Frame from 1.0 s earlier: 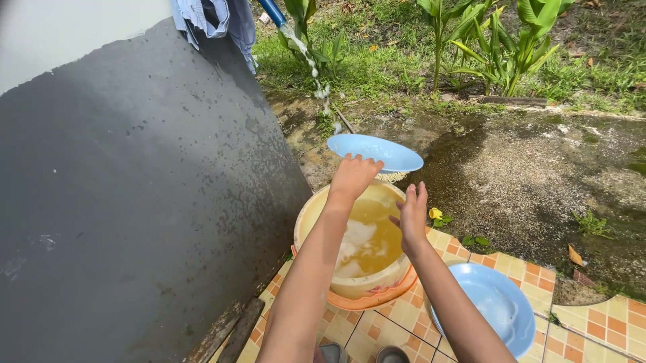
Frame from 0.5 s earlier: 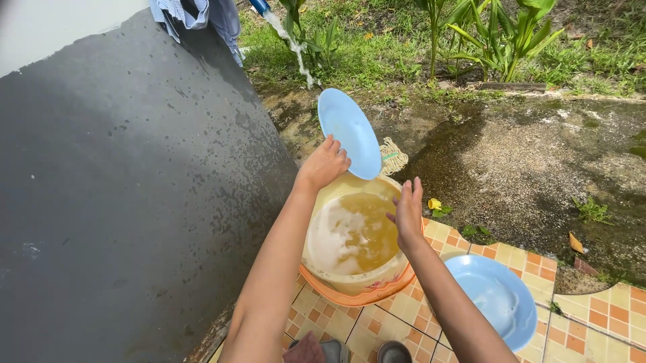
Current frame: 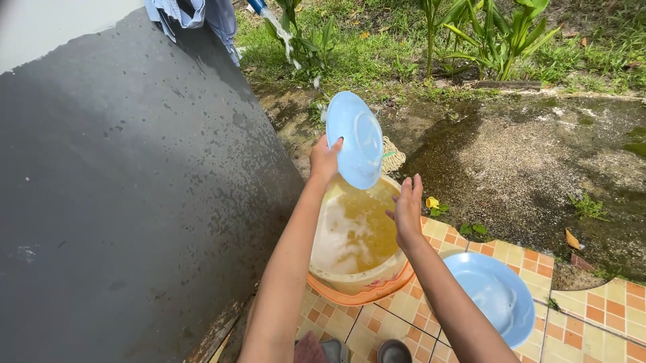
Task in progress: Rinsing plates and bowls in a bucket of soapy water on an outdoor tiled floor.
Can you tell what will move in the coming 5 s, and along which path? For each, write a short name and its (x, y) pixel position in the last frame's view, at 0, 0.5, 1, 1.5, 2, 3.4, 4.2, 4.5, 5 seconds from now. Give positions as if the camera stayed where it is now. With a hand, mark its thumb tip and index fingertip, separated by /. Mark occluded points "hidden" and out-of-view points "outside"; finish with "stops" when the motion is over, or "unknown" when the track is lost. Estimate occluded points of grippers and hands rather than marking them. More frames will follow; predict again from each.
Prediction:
light blue plastic plate: (355, 139) (366, 158) (358, 173) (340, 158) (381, 142) (367, 189) (386, 168) (345, 147) (364, 167)
left hand: (341, 139)/(336, 134) (349, 145)/(344, 145) (325, 165)/(322, 161) (319, 165)/(312, 156) (372, 156)/(358, 145) (366, 202)/(350, 187) (356, 155)/(348, 156) (312, 151)/(307, 149) (331, 163)/(323, 159)
right hand: (408, 179)/(417, 175) (404, 178)/(413, 174) (401, 186)/(418, 180) (394, 188)/(408, 176) (405, 186)/(417, 179) (402, 189)/(408, 186) (364, 196)/(365, 176) (361, 174)/(378, 159) (400, 164)/(408, 166)

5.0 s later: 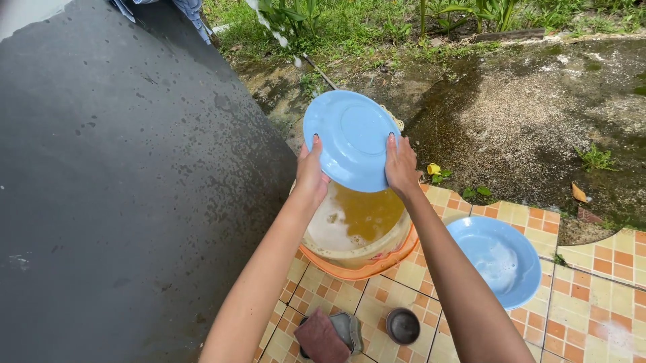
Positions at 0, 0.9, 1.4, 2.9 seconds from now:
light blue plastic plate: (352, 140) (372, 116) (331, 118) (279, 186)
left hand: (316, 139)/(309, 135) (368, 128)/(376, 124) (318, 153)/(325, 151) (247, 227)/(256, 227)
right hand: (390, 133)/(399, 134) (414, 137)/(426, 118) (411, 146)/(420, 128) (401, 147)/(406, 130)

